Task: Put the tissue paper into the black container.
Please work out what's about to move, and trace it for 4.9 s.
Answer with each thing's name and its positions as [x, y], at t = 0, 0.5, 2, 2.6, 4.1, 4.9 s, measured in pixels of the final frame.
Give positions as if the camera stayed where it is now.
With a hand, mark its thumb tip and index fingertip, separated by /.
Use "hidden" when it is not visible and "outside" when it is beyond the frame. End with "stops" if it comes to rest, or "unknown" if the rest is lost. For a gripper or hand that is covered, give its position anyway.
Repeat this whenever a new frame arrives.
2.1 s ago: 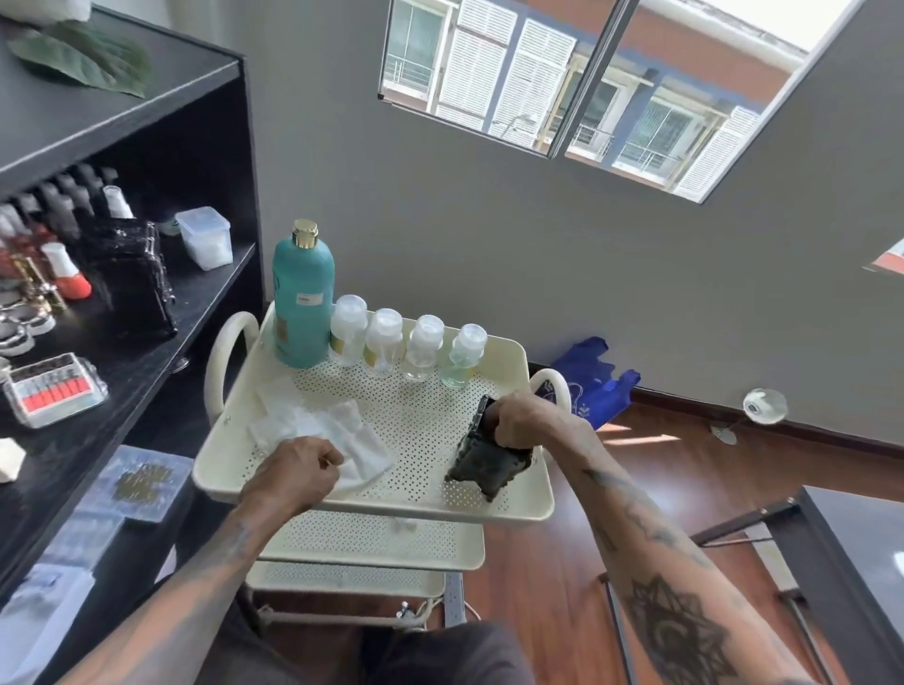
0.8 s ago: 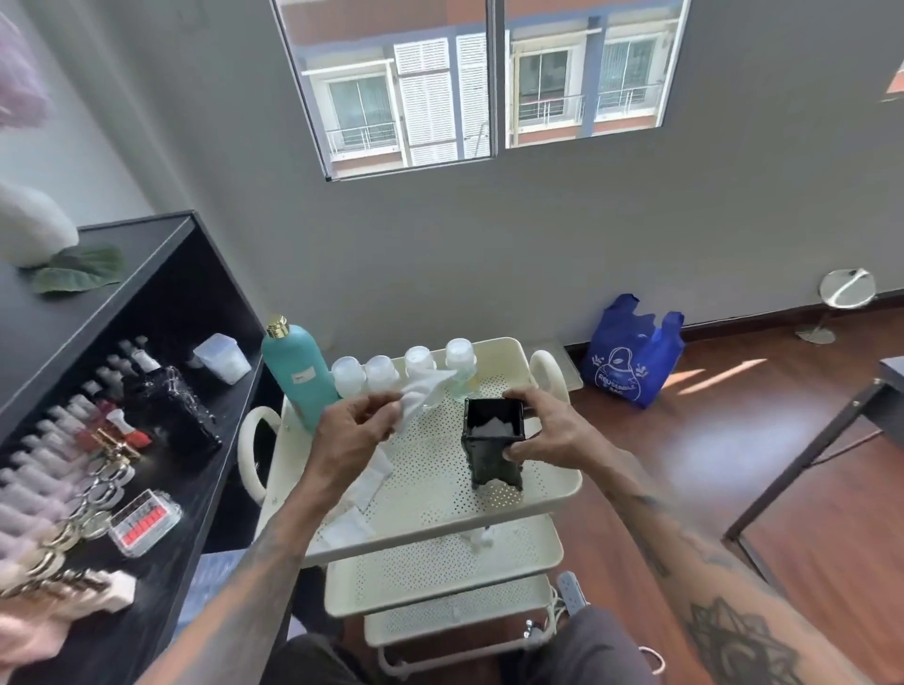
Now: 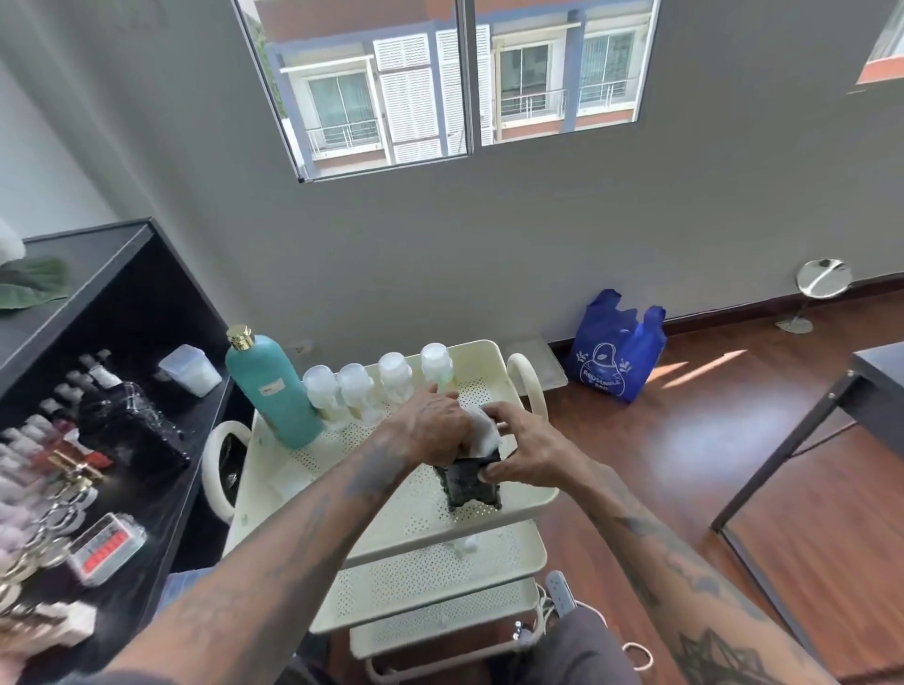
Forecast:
black square container: [468, 473] [467, 471] [442, 466] [442, 466] [442, 466] [458, 467]
white tissue piece: hidden hidden [301, 500] [317, 487] hidden hidden
small white tissue piece: hidden hidden hidden hidden [321, 497] [335, 459]
left hand: [462, 445]/[457, 442] [474, 415]/[485, 403] [305, 539]/[316, 533] [314, 533]/[321, 530] [320, 534]/[320, 529] [327, 475]/[323, 441]
right hand: [484, 476]/[478, 411] [480, 474]/[478, 406] [333, 474]/[329, 468] [341, 476]/[340, 472] [468, 443]/[458, 457] [475, 479]/[475, 409]

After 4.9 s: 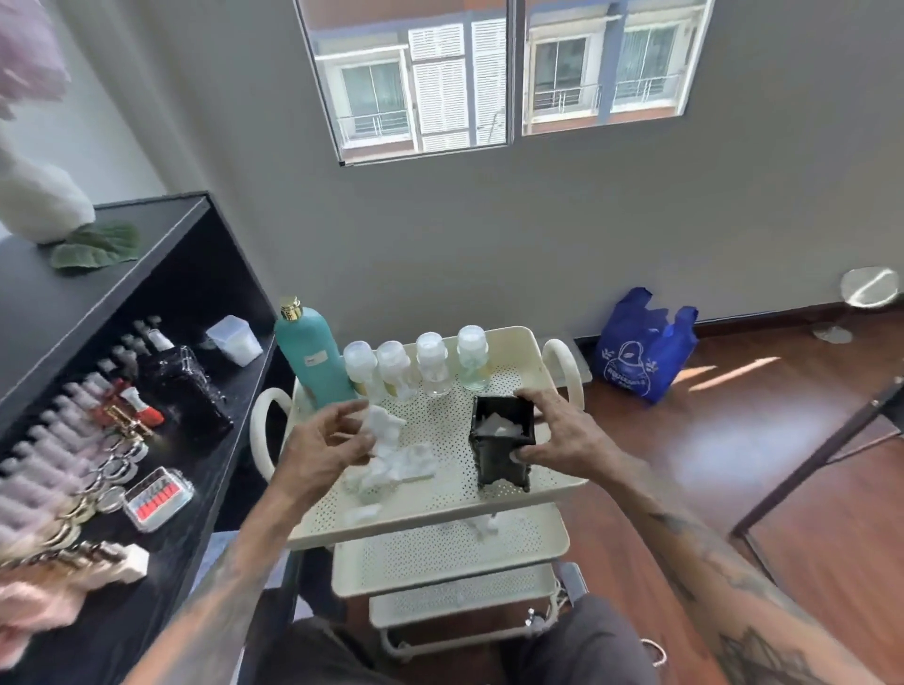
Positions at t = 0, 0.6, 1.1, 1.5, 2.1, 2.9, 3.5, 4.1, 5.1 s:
black square container: [501, 442] [515, 441] [517, 439] [509, 440] [458, 451] [458, 451] [458, 451] [458, 451] [515, 452]
small white tissue piece: [381, 427] [509, 417] [513, 427] hidden hidden hidden hidden hidden hidden
small white tissue piece: [414, 462] [414, 462] [414, 462] [414, 462] [414, 462] [401, 437] [447, 436] [499, 435] hidden
small white tissue piece: [362, 514] [362, 514] [362, 514] [362, 514] [362, 514] [362, 514] [362, 514] [363, 511] [519, 430]
left hand: [375, 440]/[371, 408] [508, 409]/[494, 414] [476, 434]/[515, 425] [418, 412]/[454, 403] [367, 509]/[363, 504] [363, 500]/[364, 496] [366, 501]/[363, 500] [362, 499]/[360, 500] [503, 415]/[512, 404]
right hand: [515, 456]/[516, 389] [517, 453]/[520, 386] [519, 454]/[521, 385] [521, 454]/[521, 388] [431, 412]/[423, 389] [404, 441]/[408, 448] [495, 422]/[483, 423] [521, 434]/[501, 378] [534, 462]/[519, 397]

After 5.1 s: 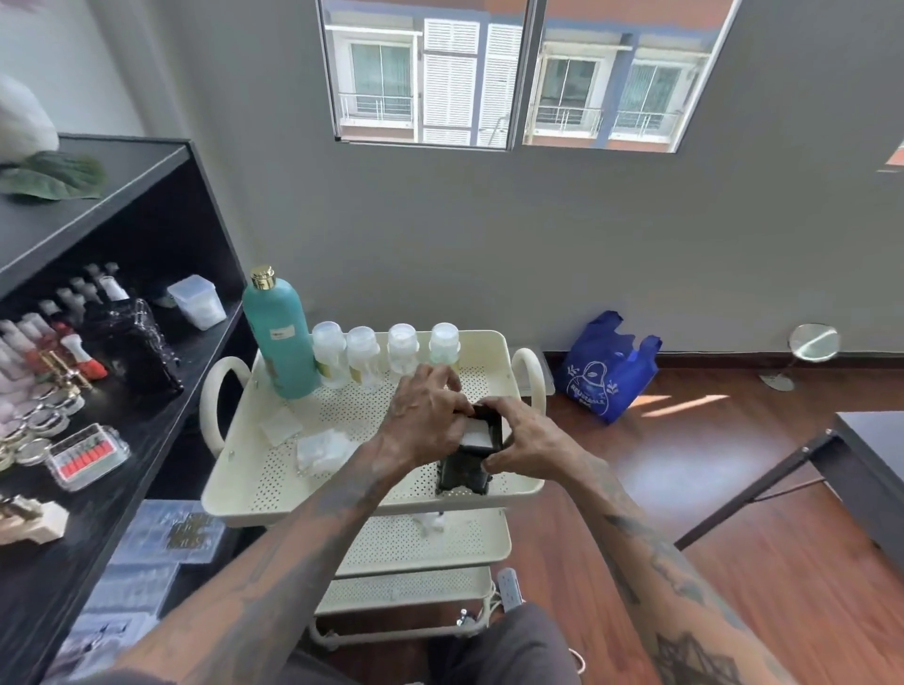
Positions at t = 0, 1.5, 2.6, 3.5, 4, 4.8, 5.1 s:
black square container: [469, 453] [451, 447] [451, 447] [462, 446] [463, 445] [465, 455] [478, 454]
crumpled white tissue piece: [325, 451] [320, 460] [313, 460] [309, 446] [280, 429] [474, 407] [478, 405]
left hand: [463, 416]/[473, 406] [292, 460]/[295, 466] [297, 456]/[297, 478] [312, 451]/[301, 449] [301, 440]/[298, 447] [465, 408]/[463, 404] [477, 421]/[471, 443]
right hand: [487, 466]/[481, 400] [337, 473]/[335, 460] [488, 431]/[475, 436] [485, 463]/[483, 393] stops

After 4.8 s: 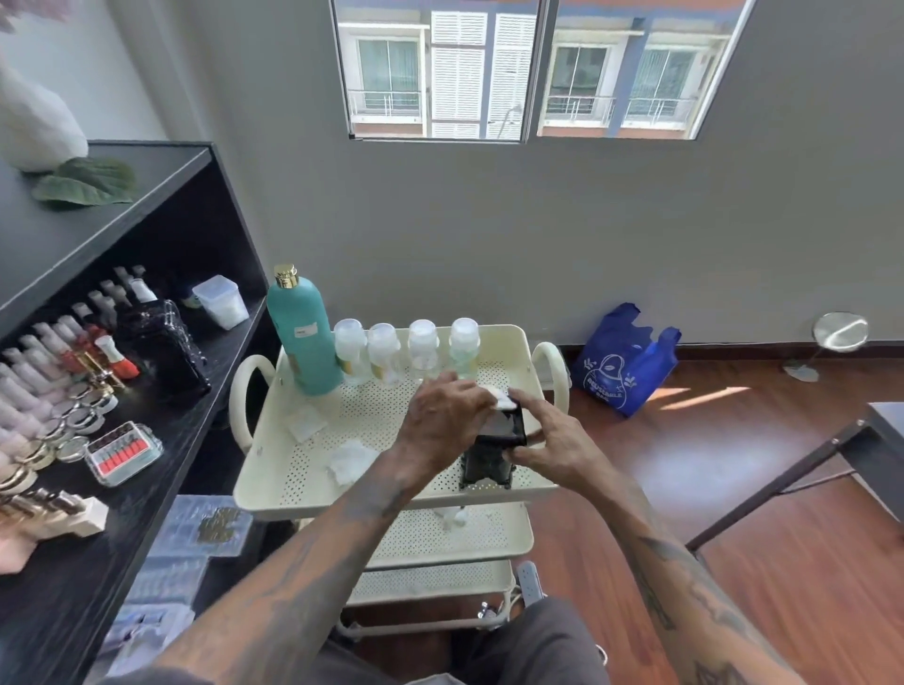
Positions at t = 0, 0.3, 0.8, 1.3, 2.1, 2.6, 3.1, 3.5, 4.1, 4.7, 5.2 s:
black square container: [492, 449] [504, 447] [494, 444] [484, 437] [477, 438] [477, 438] [477, 438] [477, 438] [488, 437] stops
small white tissue piece: [352, 462] [352, 462] [352, 462] [358, 459] [347, 457] [340, 448] [356, 465] [358, 463] [367, 425] [500, 424] [493, 422]
left hand: [491, 402]/[489, 398] [504, 415]/[498, 437] [491, 401]/[496, 422] [361, 476]/[361, 460] [322, 460]/[325, 455] [315, 449]/[322, 447] [343, 466]/[351, 458] [339, 463]/[350, 457] [358, 426]/[359, 418] [487, 421]/[497, 430] [398, 384]/[410, 379]
right hand: [511, 454]/[508, 387] [515, 454]/[511, 387] [514, 453]/[510, 387] [503, 460]/[507, 386] [372, 451]/[381, 453] [368, 438]/[373, 439] [503, 369]/[496, 364] [499, 421]/[478, 420] [503, 461]/[509, 390] [508, 463]/[509, 395] [505, 466]/[506, 400]

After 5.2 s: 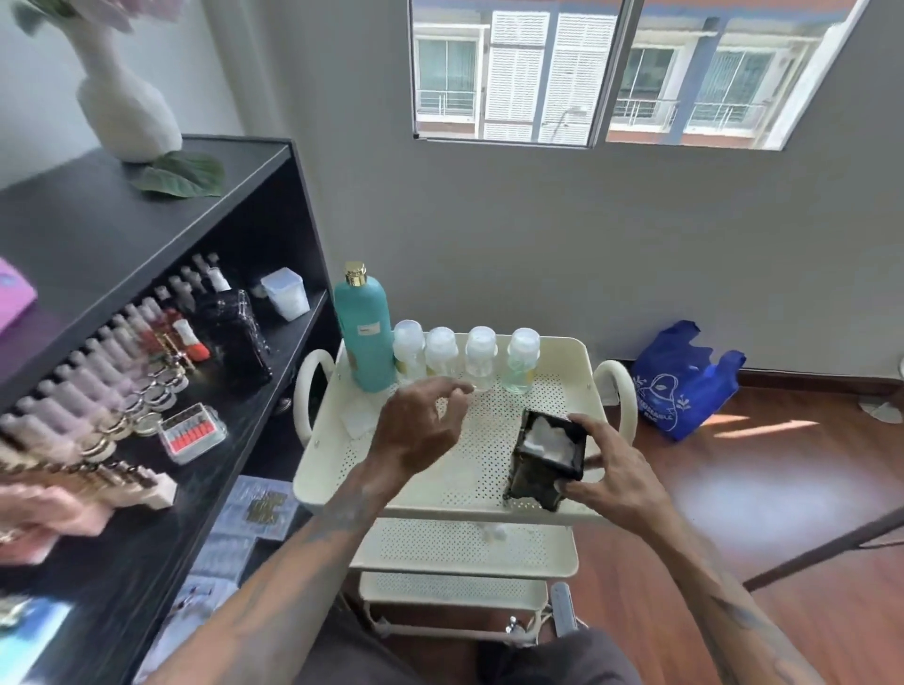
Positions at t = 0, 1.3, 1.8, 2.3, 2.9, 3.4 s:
black square container: [545, 459] [539, 458] [540, 458] [540, 459] [565, 464] [586, 467]
flat square white tissue piece: [359, 418] [553, 438] [559, 450] [562, 449] [598, 457] [598, 457]
left hand: [459, 393]/[470, 389] [542, 435]/[533, 446] [537, 446]/[522, 478] [541, 459]/[540, 447] [543, 438]/[536, 418] [527, 448]/[523, 441]
right hand: [561, 489]/[566, 419] [549, 481]/[555, 411] [554, 484]/[556, 411] [559, 483]/[556, 409] [590, 490]/[578, 410] [615, 492]/[608, 406]

